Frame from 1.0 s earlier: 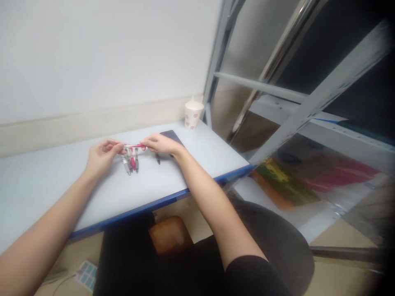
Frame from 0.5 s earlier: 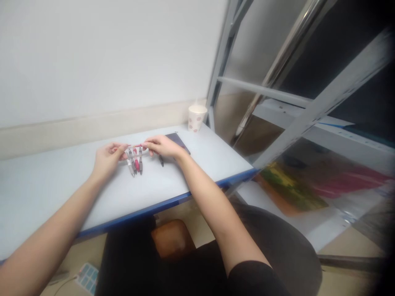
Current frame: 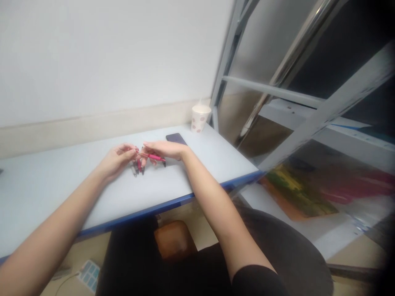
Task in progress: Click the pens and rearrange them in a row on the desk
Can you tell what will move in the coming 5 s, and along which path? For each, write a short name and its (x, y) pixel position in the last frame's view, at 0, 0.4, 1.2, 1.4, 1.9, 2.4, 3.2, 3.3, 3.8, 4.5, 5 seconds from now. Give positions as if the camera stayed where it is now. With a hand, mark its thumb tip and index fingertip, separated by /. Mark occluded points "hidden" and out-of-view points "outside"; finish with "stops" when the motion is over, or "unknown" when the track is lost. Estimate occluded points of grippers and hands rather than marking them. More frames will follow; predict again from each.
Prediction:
red click pen: (150, 156) (149, 153) (160, 144) (158, 145) (161, 143) (161, 148) (160, 148) (158, 149) (156, 155) (161, 156) (160, 155)
gray click pen: (143, 166) (143, 166) (143, 166) (143, 166) (143, 166) (141, 161) (143, 158) (142, 158) (137, 157) (136, 156) (119, 144)
left hand: (139, 152)/(134, 151) (142, 148)/(136, 139) (148, 157)/(142, 157) (147, 153)/(143, 149) (149, 155)/(146, 148) (149, 155)/(147, 147) (147, 154)/(144, 158) (146, 153)/(143, 159) (144, 150)/(141, 159) (144, 150)/(140, 159) (126, 136)/(127, 142)
right hand: (138, 146)/(143, 163) (145, 150)/(146, 149) (159, 142)/(157, 129) (159, 144)/(156, 131) (160, 142)/(158, 128) (159, 145)/(155, 133) (157, 145)/(155, 133) (156, 146)/(154, 136) (152, 146)/(150, 141) (155, 144)/(154, 145) (154, 138)/(151, 139)

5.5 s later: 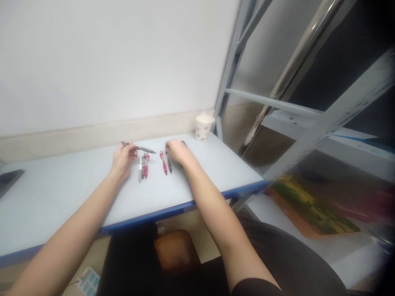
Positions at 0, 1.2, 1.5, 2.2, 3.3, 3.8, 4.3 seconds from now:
gray click pen: (139, 148) (137, 149) (137, 150) (136, 149) (155, 153) (153, 154) (151, 157)
left hand: (136, 146)/(131, 145) (135, 146)/(131, 146) (134, 146)/(130, 146) (133, 146)/(130, 146) (154, 157)/(151, 166) (154, 158)/(153, 164) (151, 155)/(149, 166)

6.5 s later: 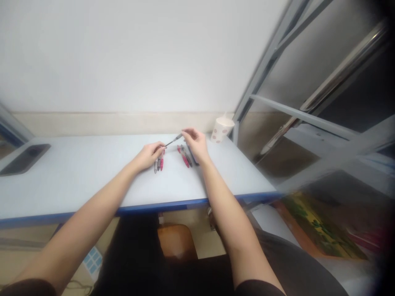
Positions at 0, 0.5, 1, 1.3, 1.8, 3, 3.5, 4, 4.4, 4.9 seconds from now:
gray click pen: (171, 142) (169, 149) (168, 148) (168, 148) (167, 151) (166, 143) (169, 152) (175, 152) stops
left hand: (164, 148)/(166, 152) (168, 153)/(168, 153) (166, 151)/(167, 151) (166, 150)/(167, 151) (167, 152)/(167, 157) (168, 135)/(164, 127) (171, 142)/(169, 137) (177, 145)/(175, 142) (178, 144)/(176, 143) (177, 143)/(175, 141)
right hand: (182, 133)/(181, 132) (174, 140)/(183, 151) (172, 146)/(176, 150) (173, 147)/(178, 152) (172, 145)/(184, 155) (172, 136)/(175, 147) (187, 142)/(186, 147) (208, 135)/(205, 139) (214, 137)/(209, 140) (203, 138)/(201, 139)

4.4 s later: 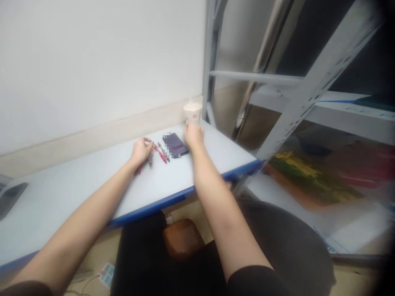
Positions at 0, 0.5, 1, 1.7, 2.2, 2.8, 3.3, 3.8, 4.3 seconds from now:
red click pen: (140, 169) (140, 169) (140, 169) (140, 169) (140, 169) (140, 169) (131, 151) (129, 147) (132, 151)
left hand: (153, 143)/(152, 143) (153, 142)/(150, 141) (153, 141)/(150, 140) (156, 151)/(154, 145) (159, 151)/(155, 147) (144, 153)/(137, 154) (133, 141)/(131, 148) (133, 145)/(131, 146) (134, 155)/(137, 160)
right hand: (186, 126)/(184, 130) (177, 130)/(176, 131) (178, 131)/(176, 126) (167, 134)/(164, 137) (164, 137)/(162, 140) (159, 137)/(157, 139) (140, 141)/(153, 151) unknown

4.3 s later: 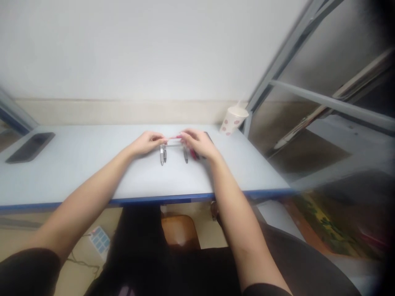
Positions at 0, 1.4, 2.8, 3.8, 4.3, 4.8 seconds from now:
red click pen: (173, 139) (181, 138) (183, 132) (173, 135) stops
left hand: (168, 142)/(167, 148) (170, 142)/(169, 148) (171, 138)/(171, 141) (165, 130)/(159, 131) stops
right hand: (181, 137)/(180, 141) (184, 134)/(186, 133) (191, 126)/(193, 122) (178, 135)/(180, 138) (176, 134)/(179, 138) (173, 136)/(176, 138)

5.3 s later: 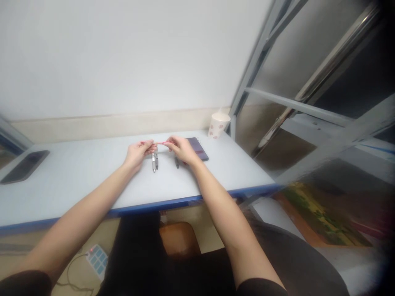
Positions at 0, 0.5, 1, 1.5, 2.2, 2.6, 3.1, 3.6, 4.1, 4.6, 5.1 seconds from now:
red click pen: (157, 144) (165, 156) (165, 152) (170, 150) (169, 149) (170, 153) stops
gray and clear click pen: (157, 159) (157, 159) (157, 159) (157, 159) (157, 155) (158, 151) (156, 151) (154, 148) (148, 146) (147, 147) (151, 149)
left hand: (155, 140)/(153, 143) (163, 148)/(160, 145) (158, 148)/(158, 151) (162, 160)/(155, 160) (163, 160)/(156, 162) (161, 157)/(157, 160) (160, 157)/(156, 160) (159, 150)/(156, 156) (158, 147)/(155, 150) (157, 148)/(155, 150) (158, 151)/(158, 147)
right hand: (164, 143)/(169, 148) (160, 152)/(164, 152) (166, 150)/(163, 133) (168, 141)/(168, 132) (168, 143)/(169, 135) (169, 144)/(169, 136) (170, 142)/(169, 136) (169, 144)/(168, 139) (168, 143)/(169, 140) (166, 144)/(165, 142) (166, 143)/(164, 142)

